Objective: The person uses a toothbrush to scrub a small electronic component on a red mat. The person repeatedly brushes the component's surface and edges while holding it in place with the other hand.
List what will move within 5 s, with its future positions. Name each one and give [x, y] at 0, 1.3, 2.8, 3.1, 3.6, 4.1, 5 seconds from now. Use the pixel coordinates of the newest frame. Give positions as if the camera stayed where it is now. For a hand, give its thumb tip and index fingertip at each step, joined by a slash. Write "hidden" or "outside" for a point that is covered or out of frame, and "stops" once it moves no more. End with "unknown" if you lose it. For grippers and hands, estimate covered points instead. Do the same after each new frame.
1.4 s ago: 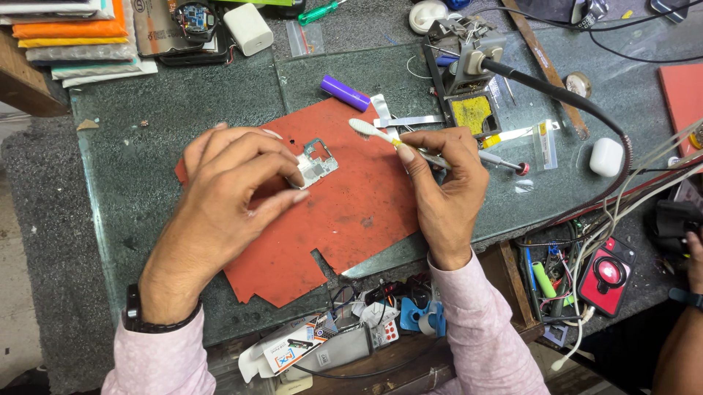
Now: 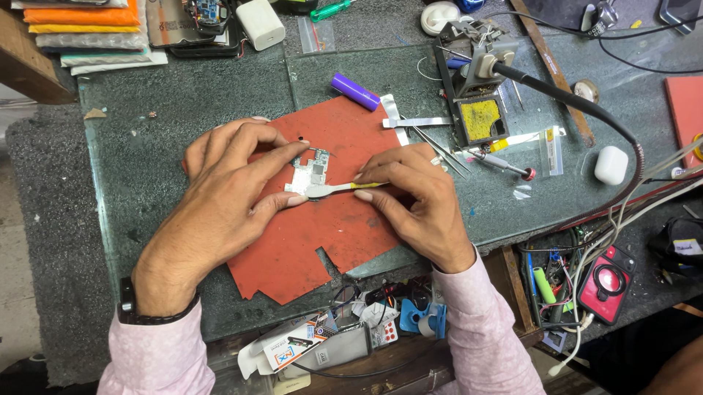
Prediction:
white and yellow toothbrush: [360, 185] [365, 168] [363, 162] [365, 170] [355, 184] [338, 195] [326, 179]
left hand: [300, 205]/[302, 152] [283, 199]/[304, 153] [287, 199]/[305, 150] [292, 200]/[305, 151] [304, 206]/[300, 149] stops
right hand: [363, 193]/[361, 182] [389, 174]/[376, 171] [389, 176]/[366, 156] [394, 201]/[362, 167] [372, 202]/[361, 175] [358, 223]/[346, 192] [344, 224]/[332, 182]

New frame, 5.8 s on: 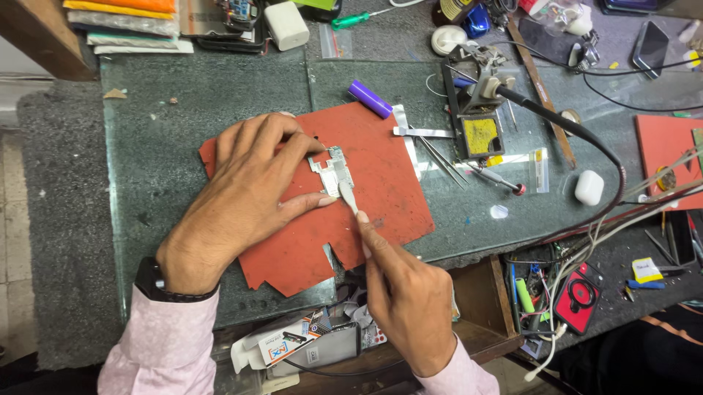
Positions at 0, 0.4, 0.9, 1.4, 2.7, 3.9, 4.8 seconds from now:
white and yellow toothbrush: [355, 210] [351, 179] [347, 160] [343, 161] [351, 200] [365, 211] [359, 183]
right hand: [372, 253]/[361, 212] [367, 227]/[358, 182] [363, 203]/[354, 166] [356, 201]/[347, 168] [367, 243]/[357, 205] [380, 251]/[371, 214] [372, 226]/[364, 189]

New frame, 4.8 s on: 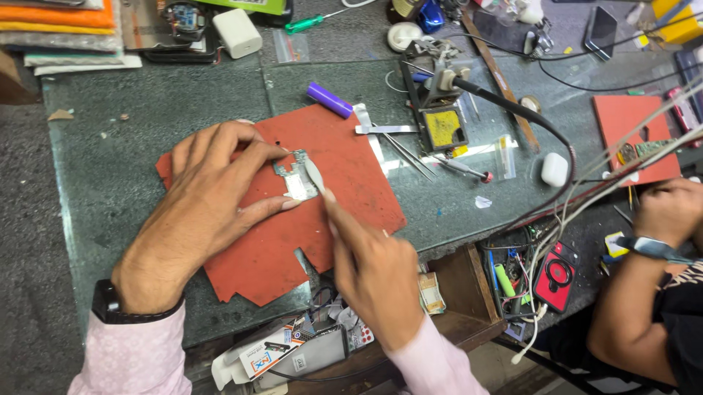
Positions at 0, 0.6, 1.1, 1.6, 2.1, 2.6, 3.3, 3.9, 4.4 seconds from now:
white and yellow toothbrush: [322, 189] [318, 190] [318, 179] [319, 176] [321, 177] [314, 166] [316, 199] [319, 209] [310, 189]
right hand: [338, 230]/[327, 194] [337, 238]/[325, 192] [336, 227]/[326, 178] [340, 231]/[328, 180] [344, 228]/[329, 185] [336, 217]/[321, 172] [341, 250]/[324, 204] [345, 258]/[327, 215] [331, 236]/[315, 193]

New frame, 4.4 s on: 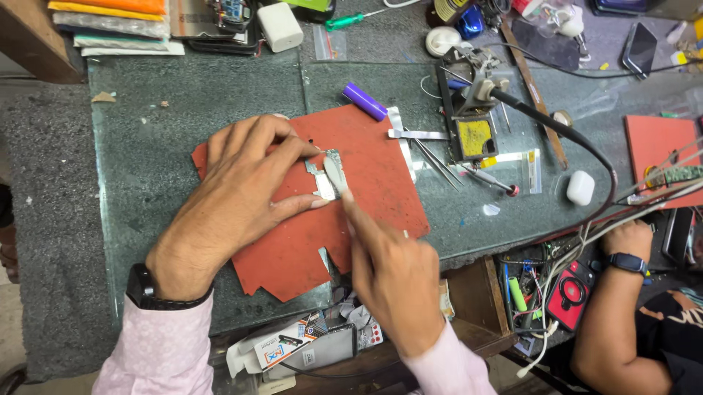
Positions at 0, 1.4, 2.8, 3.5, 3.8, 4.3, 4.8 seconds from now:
white and yellow toothbrush: [342, 188] [339, 184] [355, 201] [349, 201] [354, 186] [349, 183] [343, 175]
right hand: [358, 237]/[346, 193] [355, 222]/[344, 187] [365, 246]/[355, 204] [363, 247]/[354, 207] [358, 227]/[352, 190] [358, 218]/[350, 182] [359, 212]/[350, 173]

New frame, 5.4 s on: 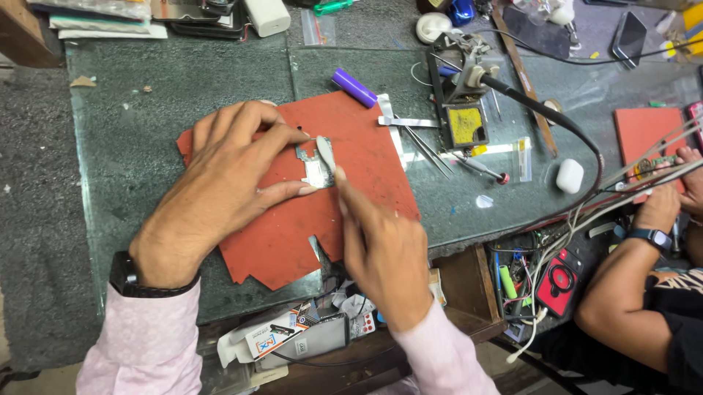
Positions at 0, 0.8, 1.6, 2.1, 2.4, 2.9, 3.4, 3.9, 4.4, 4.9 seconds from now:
white and yellow toothbrush: [333, 167] [337, 184] [348, 166] [348, 166] [348, 166] [391, 180] [416, 149] [374, 184] [365, 181] [354, 172]
small circuit board: [316, 166] [319, 167] [318, 164] [315, 163] [314, 162] [332, 166] [326, 164] stops
purple cylindrical battery: [355, 88] [355, 88] [355, 88] [355, 88] [355, 88] [344, 114] [309, 43] [307, 37] stops
left hand: [303, 194]/[303, 138] [305, 196]/[305, 140] [306, 195]/[318, 148] [302, 192]/[314, 147] [304, 194]/[315, 147] [316, 194]/[330, 152] [311, 197]/[310, 147] stops
right hand: [348, 210]/[338, 173] [350, 223]/[340, 187] [379, 42]/[395, 30] unknown

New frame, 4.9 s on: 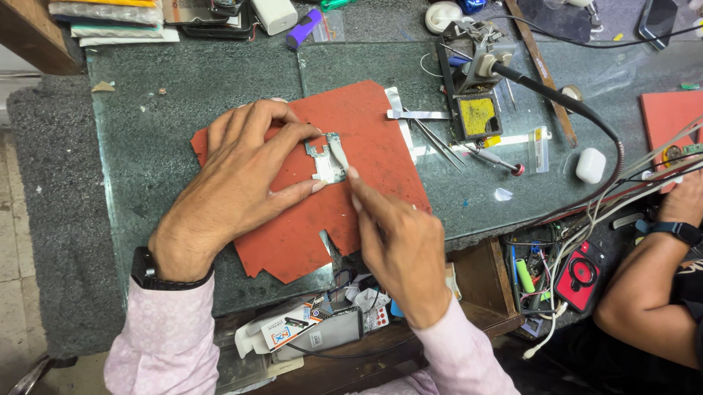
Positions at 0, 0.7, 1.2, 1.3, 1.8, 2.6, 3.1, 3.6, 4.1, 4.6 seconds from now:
white and yellow toothbrush: [346, 167] [342, 156] [344, 148] [347, 160] [348, 149] [365, 182] [365, 194] [356, 195] [348, 178] [347, 174]
right hand: [361, 204]/[349, 169] [352, 197]/[341, 168] [351, 191]/[342, 162] [355, 204]/[346, 172] [353, 198]/[345, 164] [367, 226]/[356, 191] [369, 231]/[359, 199] [370, 231]/[361, 200] [357, 214]/[349, 182] [358, 215]/[348, 185]

